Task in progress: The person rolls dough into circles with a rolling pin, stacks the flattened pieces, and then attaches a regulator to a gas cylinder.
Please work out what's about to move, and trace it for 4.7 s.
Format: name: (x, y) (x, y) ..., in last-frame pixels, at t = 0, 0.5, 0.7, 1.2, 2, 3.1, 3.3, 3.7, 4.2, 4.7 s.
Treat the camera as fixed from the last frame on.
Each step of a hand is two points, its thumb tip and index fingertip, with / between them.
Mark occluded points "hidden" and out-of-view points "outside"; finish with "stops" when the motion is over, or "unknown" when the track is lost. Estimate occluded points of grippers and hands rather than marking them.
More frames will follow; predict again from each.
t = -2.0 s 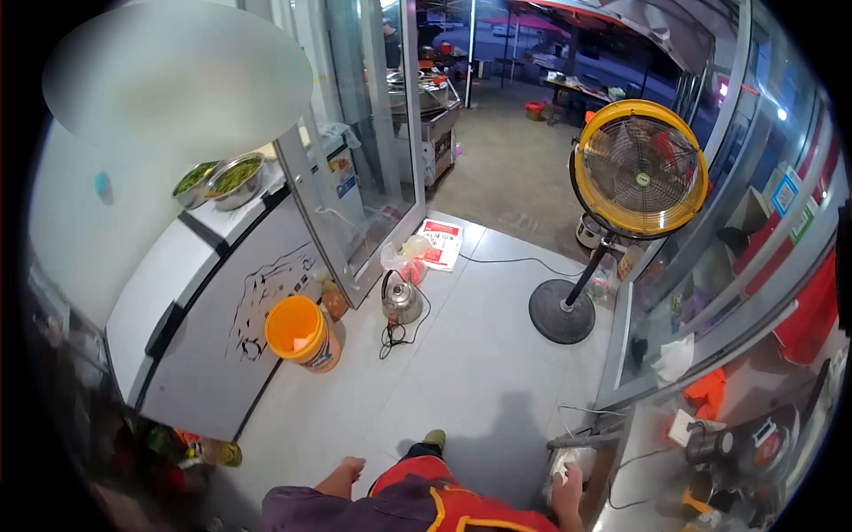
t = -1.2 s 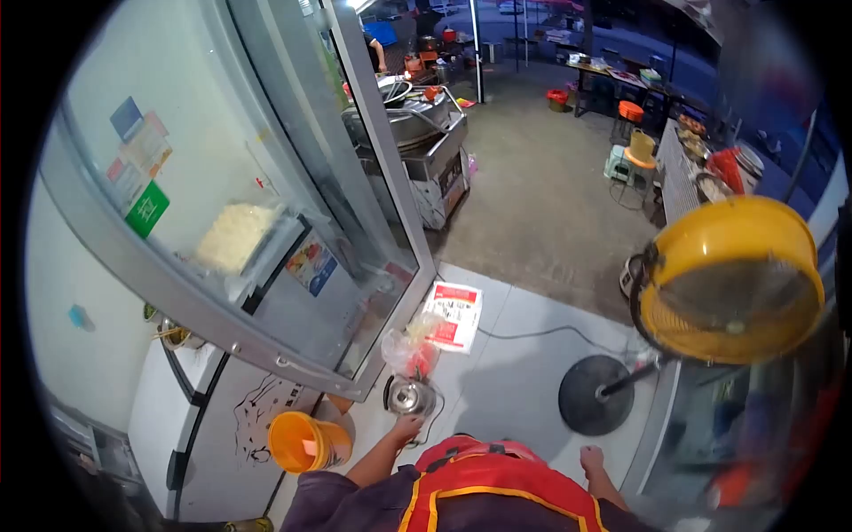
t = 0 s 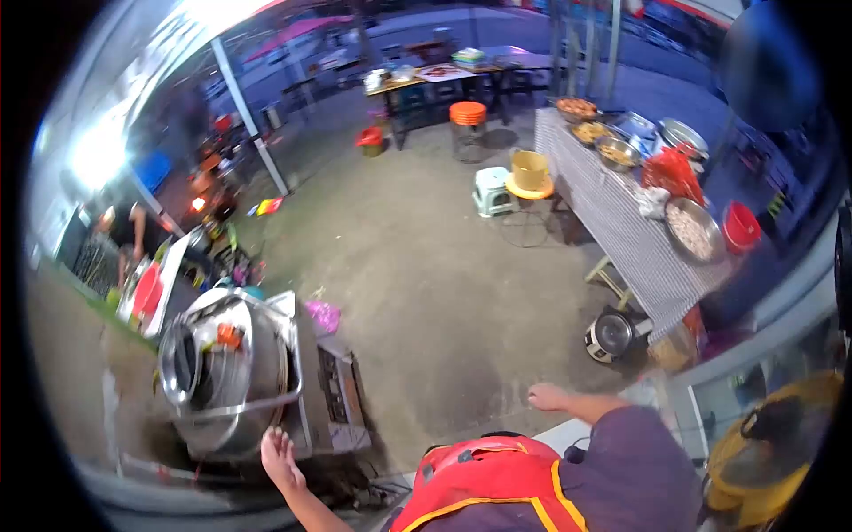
left hand: (269, 435)/(275, 428) (364, 275)/(369, 279) (381, 251)/(386, 256) (415, 203)/(417, 209) (398, 189)/(400, 194) (292, 247)/(293, 250) (243, 266)/(243, 272) (198, 334)/(206, 345) (214, 333)/(215, 340) (199, 325)/(209, 330)
right hand: (531, 401)/(534, 399) (535, 389)/(539, 393) (525, 428)/(530, 433) (518, 230)/(521, 232) (516, 247)/(519, 254) (384, 171)/(384, 172) (358, 187)/(359, 189) (318, 203)/(320, 205) (314, 219)/(316, 219) (258, 235)/(259, 237)

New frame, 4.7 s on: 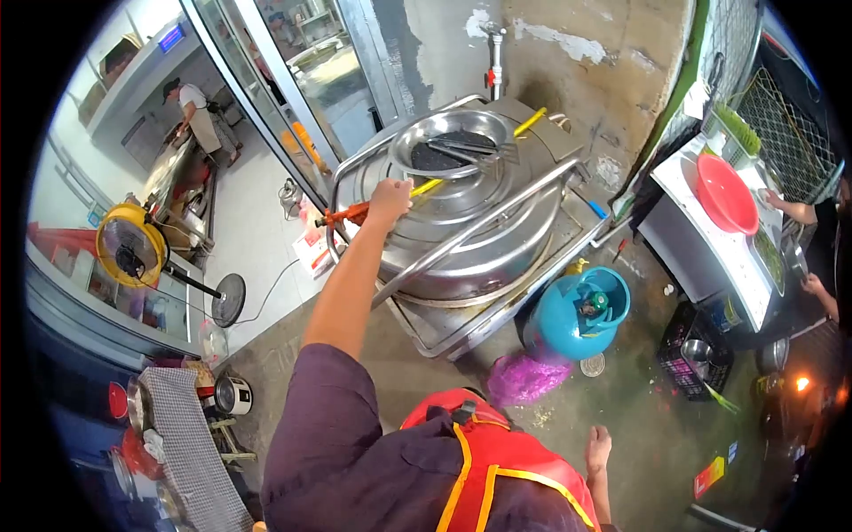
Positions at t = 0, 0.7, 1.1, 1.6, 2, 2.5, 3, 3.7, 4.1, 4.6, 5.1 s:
orange gas regulator with yellow hose: (354, 213) (361, 213) (403, 237) (611, 188) (644, 186) (638, 112) (672, 167) (758, 269) (801, 336) (797, 383) (695, 361)
left hand: (409, 181)/(409, 195) (403, 155)/(405, 158) (385, 152)/(387, 156) (388, 163)/(388, 168) (358, 206)/(360, 199) (405, 211)/(412, 214) (513, 237)/(516, 242) (623, 283)/(621, 289) (637, 301)/(631, 308) (639, 314)/(631, 321) (618, 324)/(610, 325)
right hand: (592, 430)/(592, 429) (375, 220)/(369, 194) (431, 228)/(425, 218) (627, 198)/(622, 169) (653, 187)/(651, 162) (650, 132)/(649, 111) (671, 181)/(671, 165) (750, 276)/(752, 264) (785, 334)/(789, 330) (784, 387)/(788, 373) (689, 366)/(691, 357)

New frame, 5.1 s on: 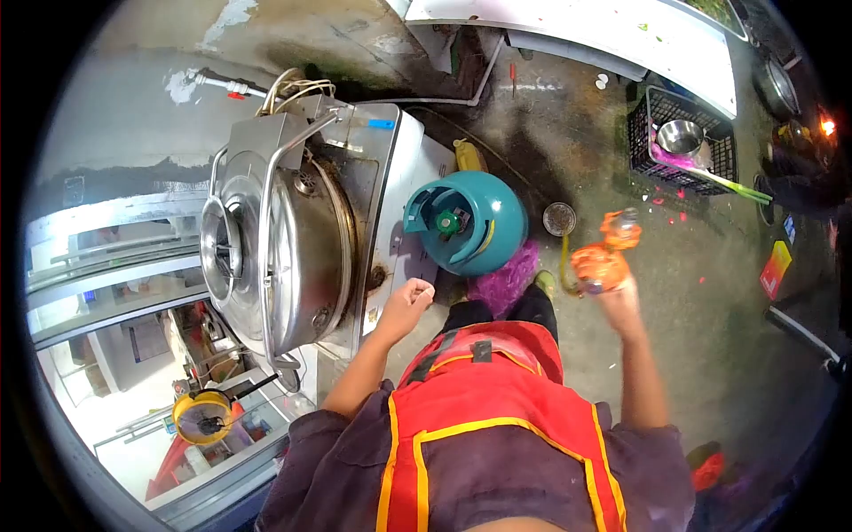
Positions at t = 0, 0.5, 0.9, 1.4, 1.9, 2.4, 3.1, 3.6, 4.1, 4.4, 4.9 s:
orange gas regulator with yellow hose: (604, 259) (513, 257) (507, 240) (495, 188) (473, 133) (469, 128) (485, 194) (520, 271) (501, 300) (495, 292) (494, 295)
teal gas cylinder: (467, 222) (469, 222) (466, 223) (465, 227) (464, 199) (462, 194) (470, 237) stops
left hand: (430, 290)/(428, 290) (432, 189)/(425, 192) (431, 194)/(427, 204) (415, 205)/(420, 222) (404, 175)/(416, 198) (401, 173)/(415, 194) (427, 233)/(436, 246) (426, 232)/(432, 248) (473, 310)/(475, 309) (488, 303)/(501, 294) (488, 301)/(494, 291)
right hand: (585, 283)/(591, 259) (484, 271)/(500, 258) (478, 245)/(493, 238) (476, 208)/(486, 197) (461, 156)/(483, 150) (457, 149)/(479, 142) (478, 215)/(491, 200) (513, 300)/(518, 278) (502, 319)/(505, 324) (501, 306)/(499, 312) (504, 303)/(500, 314)

